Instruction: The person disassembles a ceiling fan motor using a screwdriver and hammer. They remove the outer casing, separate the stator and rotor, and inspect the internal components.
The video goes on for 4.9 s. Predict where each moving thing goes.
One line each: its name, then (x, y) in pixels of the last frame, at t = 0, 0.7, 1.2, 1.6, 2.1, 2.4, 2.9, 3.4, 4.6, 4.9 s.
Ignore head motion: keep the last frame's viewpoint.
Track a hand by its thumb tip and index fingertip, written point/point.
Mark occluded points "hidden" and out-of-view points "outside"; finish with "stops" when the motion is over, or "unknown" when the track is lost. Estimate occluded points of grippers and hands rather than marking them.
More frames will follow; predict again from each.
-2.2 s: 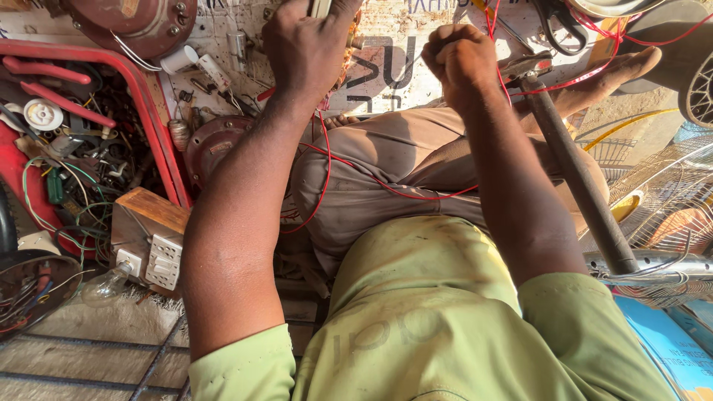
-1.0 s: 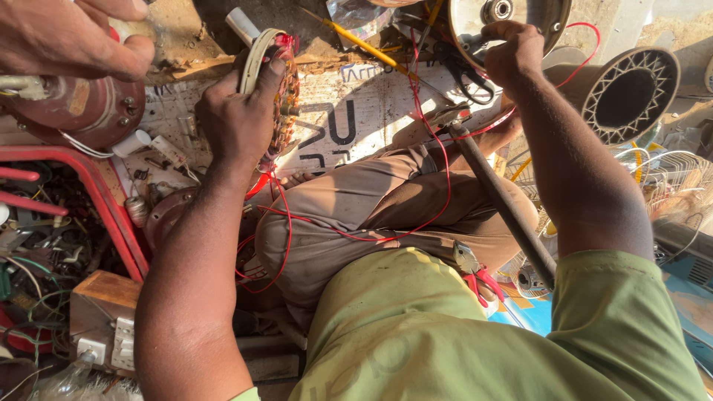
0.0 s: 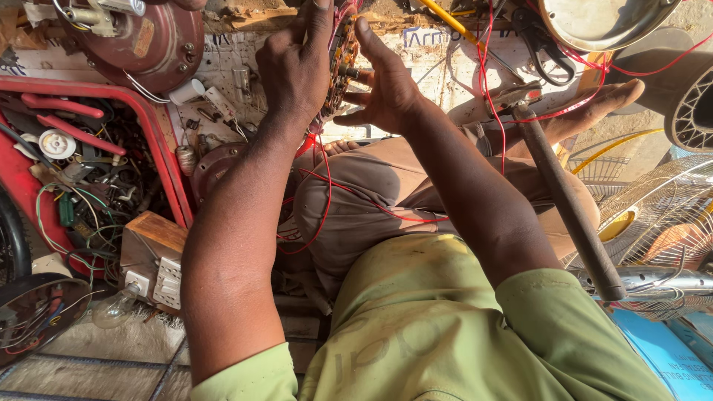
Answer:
cream motor cover with pink inner ring: (325, 39) (327, 75) (332, 73) (342, 82) (441, 249) (475, 251) (415, 241) (437, 253) (433, 57) (436, 55)
copper-wound stator with shaft: (343, 65) (339, 45) (338, 43) (343, 50) (452, 239) (480, 247) (426, 256) (449, 266) (436, 72) (437, 68)
left hand: (322, 6)/(330, 36) outside/(300, 7) outside/(282, 15) (296, 11)/(306, 40) (427, 202)/(430, 205) (440, 246)/(444, 236) (346, 282)/(350, 236) (386, 308)/(381, 253) (358, 34)/(372, 40) (359, 37)/(384, 42)
right hand: (369, 26)/(363, 42) (381, 63)/(356, 74) (381, 64)/(352, 71) (388, 79)/(361, 80) (471, 246)/(448, 239) (519, 238)/(496, 229) (512, 244)/(507, 168) (521, 221)/(510, 160) (512, 21)/(496, 6) (458, 41)/outside

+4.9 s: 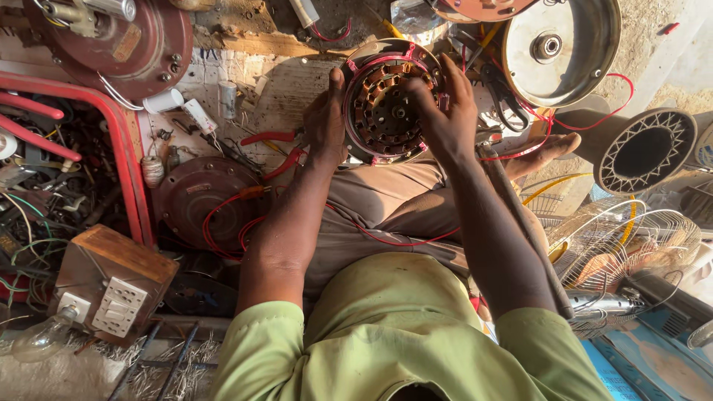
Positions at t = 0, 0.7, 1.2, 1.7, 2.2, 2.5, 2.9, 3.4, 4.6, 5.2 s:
cream motor cover with pink inner ring: (392, 98) (377, 94) (370, 130) (418, 164) (500, 185) (483, 280) (521, 336) outside (439, 174) (470, 158)
copper-wound stator with shaft: (392, 108) (400, 110) (382, 174) (423, 207) (449, 124) (422, 242) (487, 302) outside (403, 136) (440, 125)
left hand: (333, 75)/(351, 84) (365, 95)/(365, 100) (379, 162)/(365, 142) (432, 223)/(408, 176) (461, 381)/(460, 375) (420, 323)/(410, 285) outside outside (403, 223)/(396, 209) (442, 156)/(427, 153)
right hand: (409, 89)/(448, 54) (374, 144)/(421, 67) (384, 169)/(395, 127) (431, 195)/(421, 153) (555, 226)/(501, 150) (576, 256)/(532, 167) (550, 294)/(526, 190) (640, 248)/(637, 216) (484, 186)/(448, 151) (514, 170)/(464, 130)

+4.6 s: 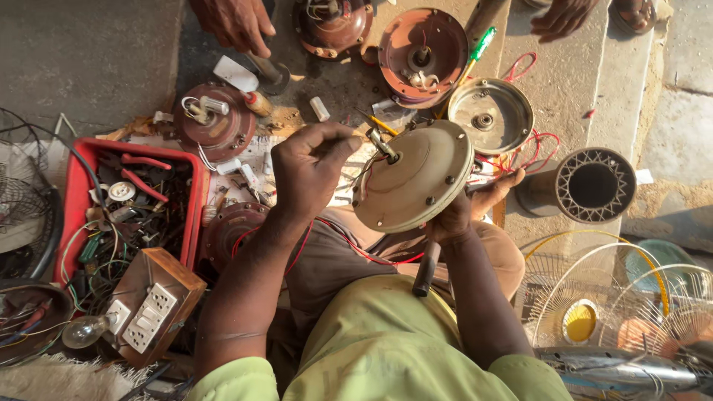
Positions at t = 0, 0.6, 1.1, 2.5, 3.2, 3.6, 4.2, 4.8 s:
cream motor cover with pink inner ring: (414, 176) (438, 168) (438, 167) (438, 172) (435, 169) (436, 167) (439, 169) (429, 174)
copper-wound stator with shaft: (384, 147) (412, 144) (410, 143) (414, 146) (410, 143) (412, 141) (412, 141) (401, 150)
left hand: (359, 143)/(354, 135) (412, 158)/(403, 160) (411, 148)/(402, 155) (410, 161)/(408, 159) (407, 140)/(400, 139) (400, 134)/(393, 134) (412, 143)/(404, 144) (393, 116)/(391, 112)
right hand: (446, 178)/(420, 162) (473, 173)/(439, 160) (474, 170)/(436, 160) (471, 177)/(438, 167) (465, 177)/(433, 165) (465, 178)/(433, 165) (466, 177)/(434, 165) (461, 183)/(430, 171)

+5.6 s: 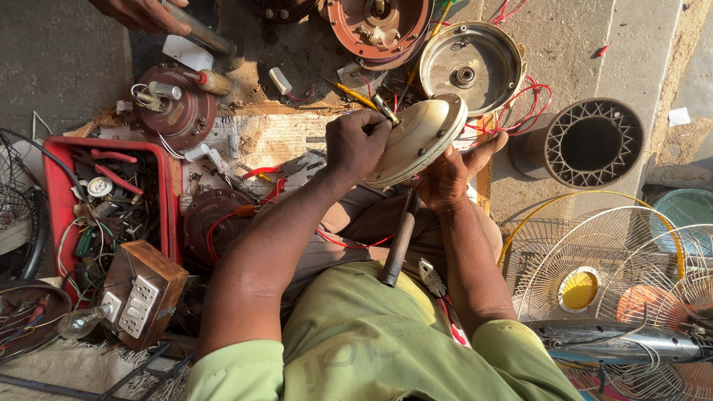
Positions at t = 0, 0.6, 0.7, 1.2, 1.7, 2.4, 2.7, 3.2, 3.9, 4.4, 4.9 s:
cream motor cover with pink inner ring: (416, 140) (415, 142) (416, 142) (412, 145) (413, 149) (355, 113) (347, 112) (344, 100) stops
copper-wound stator with shaft: (385, 110) (386, 116) (387, 116) (381, 118) (382, 122) (368, 127) (357, 137) (362, 130) (364, 133) stops
left hand: (389, 122)/(386, 124) (378, 118)/(371, 115) (379, 117)/(372, 114) (365, 108)/(358, 103) (359, 99)/(352, 95) (324, 110)/(342, 119) (338, 109)/(332, 107) (346, 99)/(338, 95) (354, 97)/(336, 90) (363, 121)/(338, 88) (344, 90)/(351, 97)
right hand: (448, 148)/(418, 134) (445, 150)/(419, 134) (446, 149)/(418, 134) (442, 152)/(419, 132) (451, 156)/(420, 142) (358, 125)/(365, 113) (355, 127)/(359, 121) (360, 122)/(359, 121) (374, 118)/(363, 121) (375, 122)/(366, 127) (363, 126)/(363, 124)

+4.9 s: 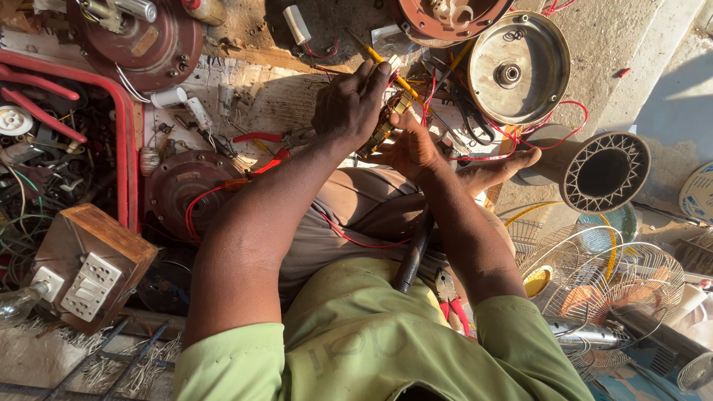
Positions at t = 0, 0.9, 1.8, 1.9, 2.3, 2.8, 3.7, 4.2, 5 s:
cream motor cover with pink inner ring: (379, 76) (329, 111) (327, 139) stops
copper-wound stator with shaft: (385, 125) (494, 141) (419, 166) (401, 172) (322, 216) (187, 300) (267, 250) (282, 241) (236, 205)
hammer with metal pipe handle: (416, 247) (416, 247) (416, 247) (416, 247) (416, 247) (421, 222) (452, 223) stops
left hand: (386, 68)/(378, 72) (315, 92)/(300, 86) (341, 176)/(380, 138) (325, 202)/(379, 157) (276, 264)/(322, 167) (120, 381)/(155, 216) (307, 333)/(222, 182) (315, 316)/(247, 178) (136, 227)/(232, 157)
right hand: (394, 115)/(378, 103) (566, 158)/(495, 103) (407, 214)/(438, 107) (380, 238)/(450, 100) (354, 294)/(423, 150) (404, 183)/(418, 165) (430, 218)/(424, 189) (432, 211)/(429, 182) (440, 200)/(447, 176)

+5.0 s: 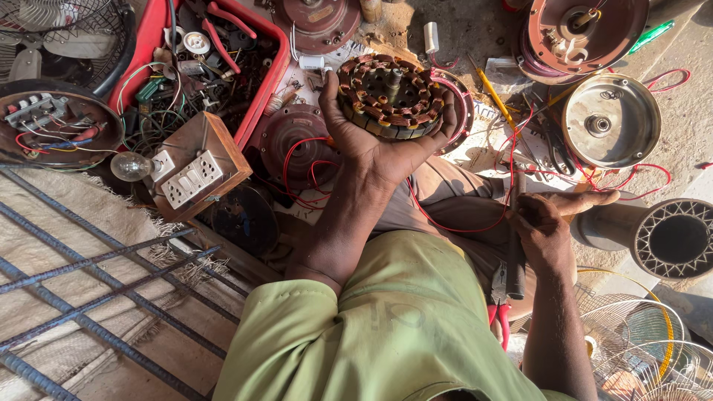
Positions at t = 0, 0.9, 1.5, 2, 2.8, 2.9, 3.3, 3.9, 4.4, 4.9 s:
cream motor cover with pink inner ring: (448, 109) (448, 109) (431, 103) (446, 100) (446, 104) (450, 104) (455, 98) (557, 102) outside hidden
copper-wound stator with shaft: (391, 97) (384, 121) (380, 138) (388, 141) (388, 153) (392, 153) (395, 156) (403, 105) (415, 97) (451, 65)
hammer with metal pipe handle: (516, 236) (516, 197) (516, 197) (516, 197) (516, 197) (516, 197) (516, 197) (516, 197) (516, 197) hidden
left hand: (329, 75)/(405, 64) (359, 98)/(389, 98) (356, 130)/(384, 126) (364, 137)/(390, 125) (366, 148)/(390, 137) (370, 147)/(393, 139) (383, 151)/(398, 142) (403, 78)/(413, 94) (413, 66)/(412, 75) (581, 106)/(596, 61)
right hand: (508, 215)/(520, 200) (491, 173)/(496, 164) (424, 145)/(429, 135) (431, 142)/(434, 143) (429, 118)/(425, 122) (427, 117)/(425, 122) (421, 96)/(424, 115) (540, 140)/(525, 145) (668, 179)/(642, 179) (612, 184)/(617, 176)

